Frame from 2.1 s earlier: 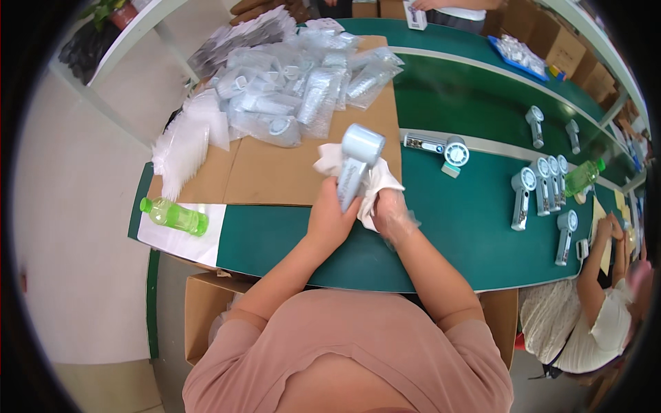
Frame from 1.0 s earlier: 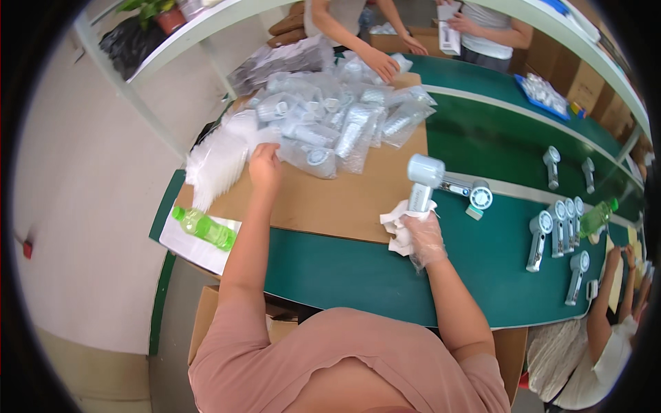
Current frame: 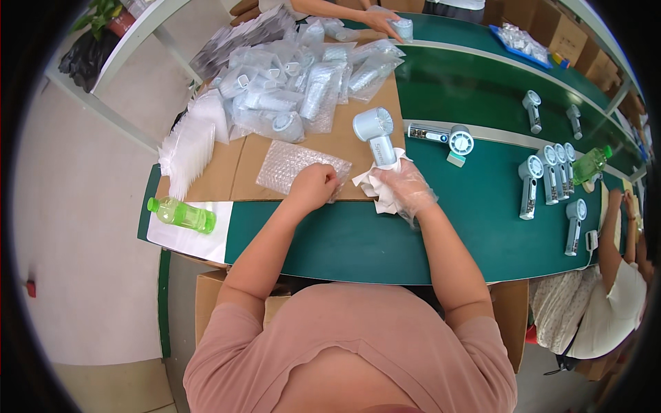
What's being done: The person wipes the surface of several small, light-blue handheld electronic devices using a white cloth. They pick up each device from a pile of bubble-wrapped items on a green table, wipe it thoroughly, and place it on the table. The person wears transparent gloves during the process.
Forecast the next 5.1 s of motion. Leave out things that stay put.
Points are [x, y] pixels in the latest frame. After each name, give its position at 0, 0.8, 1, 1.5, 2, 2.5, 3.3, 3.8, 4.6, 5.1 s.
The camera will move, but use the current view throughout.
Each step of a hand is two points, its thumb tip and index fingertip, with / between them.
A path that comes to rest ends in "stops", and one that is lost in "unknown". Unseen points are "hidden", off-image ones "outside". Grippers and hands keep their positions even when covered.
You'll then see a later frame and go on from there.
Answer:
light-blue handheld fan: [379, 140] [395, 141] [393, 148] [388, 149] [374, 149] [363, 152] [361, 155] [359, 157] [361, 159] [355, 160]
white cloth: [380, 188] [401, 179] [398, 187] [390, 187] [375, 194] [368, 196] [366, 198] [367, 200] stops
left hand: [336, 181]/[331, 182] [348, 169]/[341, 171] [349, 171]/[342, 173] [345, 174]/[340, 176] [344, 171]/[339, 173] [340, 171]/[337, 171] [344, 171]/[339, 172] [344, 173]/[340, 172] [344, 171]/[346, 166] [343, 171]/[349, 161]
right hand: [373, 170]/[378, 162] [384, 162]/[386, 166] [386, 162]/[382, 165] [373, 166]/[371, 171] [375, 173]/[365, 178] [369, 182]/[358, 176] [372, 185]/[360, 178] [371, 185]/[361, 179] [372, 187]/[362, 181] [364, 189]/[357, 181]

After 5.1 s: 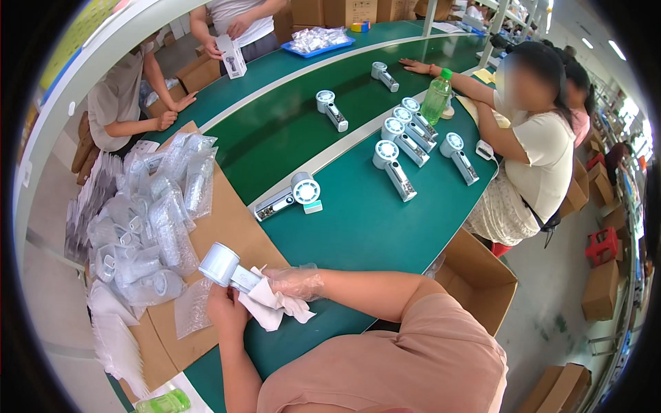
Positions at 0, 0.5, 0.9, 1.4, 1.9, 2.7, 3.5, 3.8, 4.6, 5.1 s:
light-blue handheld fan: [236, 274] [235, 276] [232, 278] [231, 281] [239, 126] [273, 103] [269, 105] [267, 108] [246, 81] [246, 81]
white cloth: [273, 303] [274, 305] [277, 305] [279, 304] [284, 168] [288, 132] [279, 137] [277, 138] [305, 111] [327, 111]
left hand: [235, 288]/[232, 276] [237, 289]/[233, 276] [240, 288]/[233, 281] [242, 288]/[236, 282] [239, 287]/[236, 292] stops
right hand: [261, 294]/[252, 287] [263, 294]/[254, 287] [259, 296]/[253, 288] [263, 296]/[259, 285] [292, 145]/[280, 142] [287, 121]/[277, 124] [279, 126]/[274, 128] [278, 129]/[272, 130] [300, 96]/[297, 96] [307, 109]/[303, 106]

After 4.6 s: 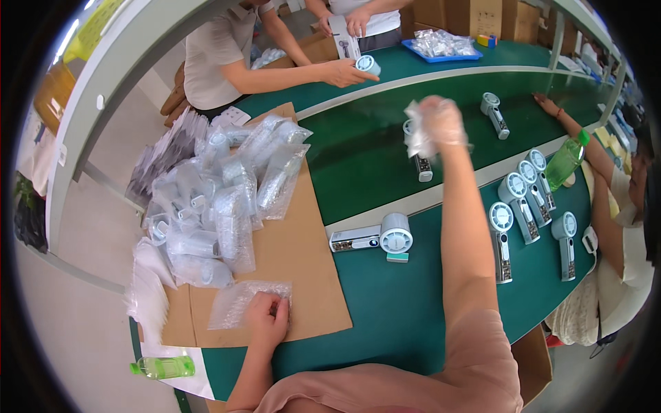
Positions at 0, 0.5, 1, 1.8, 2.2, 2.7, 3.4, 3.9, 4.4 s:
white cloth: [419, 130] [444, 138] [439, 142] [432, 146] [431, 157] [420, 210] [417, 210] stops
right hand: [417, 111]/[413, 110] [422, 129]/[418, 122] [413, 130]/[414, 125] [403, 131]/[408, 129] [409, 135]/[405, 127] [405, 186]/[402, 172] [401, 192]/[396, 177] stops

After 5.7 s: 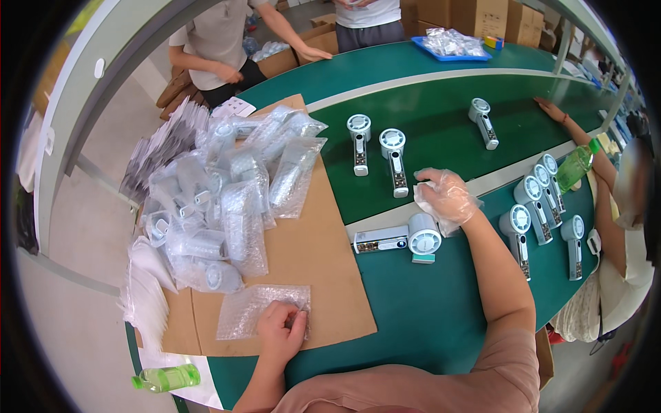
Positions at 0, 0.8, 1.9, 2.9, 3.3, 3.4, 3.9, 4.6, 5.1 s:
light-blue handheld fan: [359, 141] [359, 141] [341, 239] [332, 316] [332, 316] [332, 316] [322, 332] [340, 306] [354, 302]
white cloth: [432, 203] [433, 204] hidden [368, 300] [404, 300] [411, 295] [299, 307] [348, 286] [403, 262]
clear bubble-wrap pouch: [262, 312] [263, 310] [258, 308] [256, 309] [255, 309] [254, 309] [248, 313] [257, 317] [257, 317]
left hand: [302, 313]/[296, 315] [302, 313]/[296, 314] [295, 297]/[291, 300] [295, 292]/[293, 294] [294, 290]/[292, 291] [291, 290]/[290, 292] [276, 290]/[272, 287] [343, 329]/[326, 316] [347, 337]/[329, 321]
right hand: [423, 188]/[422, 179] [425, 187]/[422, 178] [358, 290]/[361, 282] [384, 322]/[394, 306] [437, 293]/[428, 279] [438, 293]/[428, 276] [302, 317]/[299, 283] [351, 274]/[349, 258] [428, 233]/[404, 224]

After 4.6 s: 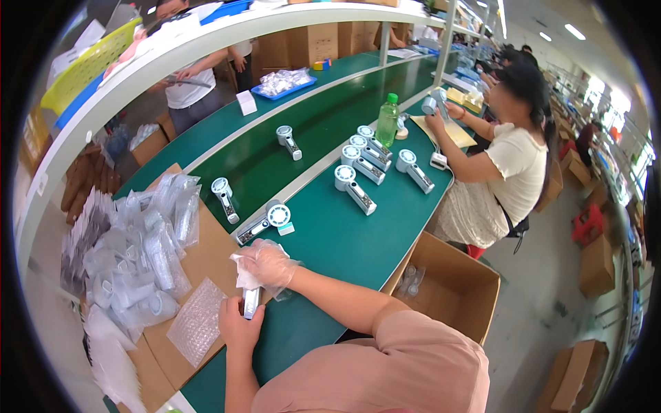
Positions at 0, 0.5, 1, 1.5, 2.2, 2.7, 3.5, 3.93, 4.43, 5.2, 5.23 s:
light-blue handheld fan: [251, 293] [257, 282] [254, 298] [253, 284] [250, 284] [248, 303] [250, 311] [250, 311] [250, 311] [249, 290] [250, 287]
white cloth: [247, 272] [273, 237] [248, 271] [265, 245] [275, 223] [245, 275] [245, 275] [245, 275] [245, 275] [239, 265] [239, 263]
light-blue handheld fan: [224, 198] [224, 198] [224, 198] [224, 198] [224, 198] [219, 200] [315, 199] stops
light-blue handheld fan: [288, 141] [288, 141] [288, 141] [288, 141] [288, 141] [288, 141] [272, 156] [277, 151] [398, 207] stops
left hand: [261, 309]/[244, 303] [265, 309]/[246, 302] [263, 309]/[244, 300] [264, 308]/[246, 301] [265, 309]/[246, 302] [260, 303]/[242, 299] [250, 305]/[237, 301] [248, 305]/[237, 302] [242, 305]/[233, 302] [257, 308]/[240, 306] [257, 308]/[240, 306]
right hand: [244, 261]/[240, 254] [282, 213]/[264, 215] [265, 270]/[249, 255] [272, 226]/[271, 231] [274, 219]/[275, 218] [221, 220]/[220, 214] [283, 174]/[281, 167] [284, 159]/[286, 158] [415, 232]/[408, 229] [239, 261]/[239, 258] [241, 255]/[240, 253]

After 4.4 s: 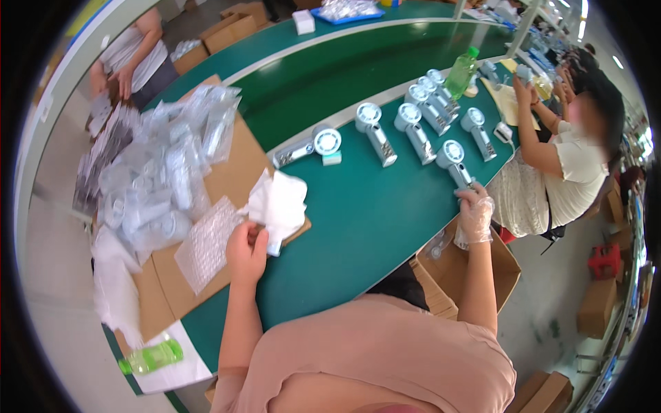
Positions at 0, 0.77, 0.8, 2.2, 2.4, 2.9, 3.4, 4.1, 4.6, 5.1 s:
light-blue handheld fan: [274, 246] [279, 218] [281, 215] [274, 192] [294, 174] [269, 173] [263, 165] [245, 240] [248, 230] [220, 214]
white cloth: [278, 204] [273, 188] [273, 186] [267, 213] [284, 199] [272, 217] [296, 194] [281, 237] [281, 240] [258, 239]
clear bubble-wrap pouch: [210, 245] [210, 245] [210, 245] [210, 245] [210, 245] [210, 245] [206, 260] [199, 269] [190, 237] [175, 180]
left hand: [267, 232]/[257, 227] [282, 239]/[264, 234] [282, 239]/[264, 234] [287, 233]/[269, 225] [297, 238]/[269, 223] [277, 234]/[275, 227] [238, 234]/[233, 239] [222, 238]/[225, 236] [251, 227]/[250, 223] [207, 215]/[206, 206]
right hand: [466, 199]/[461, 193] [274, 183]/[274, 179] [277, 177]/[276, 174] [269, 203]/[265, 199] [289, 178]/[280, 172] [264, 212]/[260, 197] [279, 178]/[282, 176] [267, 231]/[268, 218] [257, 231]/[262, 222] [250, 222]/[241, 230]

